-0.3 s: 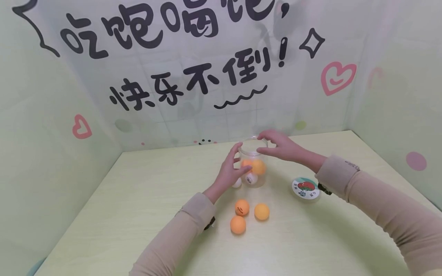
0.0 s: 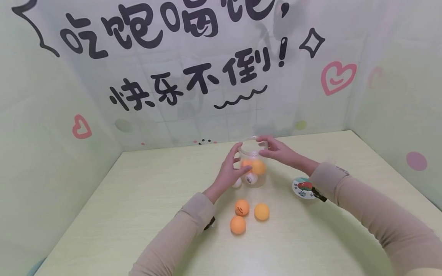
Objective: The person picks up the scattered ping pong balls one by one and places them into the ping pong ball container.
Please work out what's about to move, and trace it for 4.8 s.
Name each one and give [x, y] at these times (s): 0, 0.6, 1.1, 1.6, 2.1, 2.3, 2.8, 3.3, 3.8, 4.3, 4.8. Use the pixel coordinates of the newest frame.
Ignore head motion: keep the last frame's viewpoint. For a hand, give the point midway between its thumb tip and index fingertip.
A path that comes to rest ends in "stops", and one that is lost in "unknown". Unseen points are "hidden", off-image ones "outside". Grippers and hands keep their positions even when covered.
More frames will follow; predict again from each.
white ping pong ball: [237, 183] [237, 183] [237, 183] [237, 183] [233, 181] [232, 177] [224, 148] [237, 137] [246, 158] stops
left hand: [240, 154] [240, 154] [238, 153] [228, 175] [230, 181] [228, 178] [220, 148] [231, 136] [241, 142] [237, 142] [240, 188]

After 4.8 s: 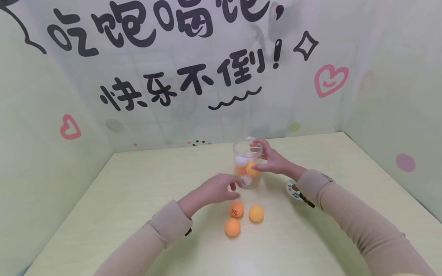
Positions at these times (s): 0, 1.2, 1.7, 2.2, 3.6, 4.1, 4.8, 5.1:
orange ping pong ball with black logo: [236, 209] [226, 195] [212, 177] [210, 150] [231, 138] [238, 141] [254, 154] [254, 154]
left hand: [235, 191] [222, 196] [210, 179] [207, 150] [229, 137] [234, 140] [226, 146] [226, 165]

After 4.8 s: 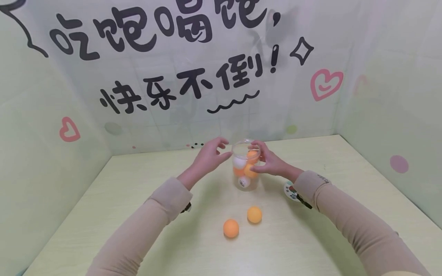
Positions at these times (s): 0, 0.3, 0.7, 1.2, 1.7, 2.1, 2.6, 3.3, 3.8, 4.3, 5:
orange ping pong ball: [231, 228] [231, 228] [231, 228] [232, 227] [231, 226] [230, 224] [229, 219] [220, 182] [226, 158] [233, 145] [238, 144]
left hand: [225, 148] [225, 168] [230, 201] [227, 226] [227, 226] [226, 224] [225, 217] [218, 181] [222, 156] [229, 144] [234, 143]

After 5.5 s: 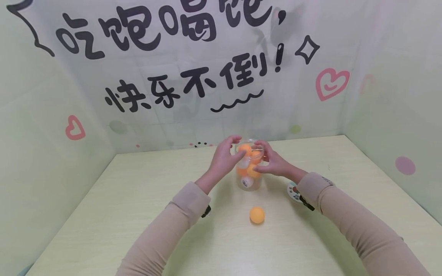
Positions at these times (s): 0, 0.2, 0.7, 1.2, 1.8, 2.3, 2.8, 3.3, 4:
yellow-orange ping pong ball: [257, 215] [257, 215] [257, 215] [257, 215] [257, 222] [255, 219] [251, 204] [250, 188] [243, 165]
left hand: [237, 144] [236, 145] [241, 161] [256, 213] [252, 223] [251, 219] [249, 206] [247, 190] [242, 165]

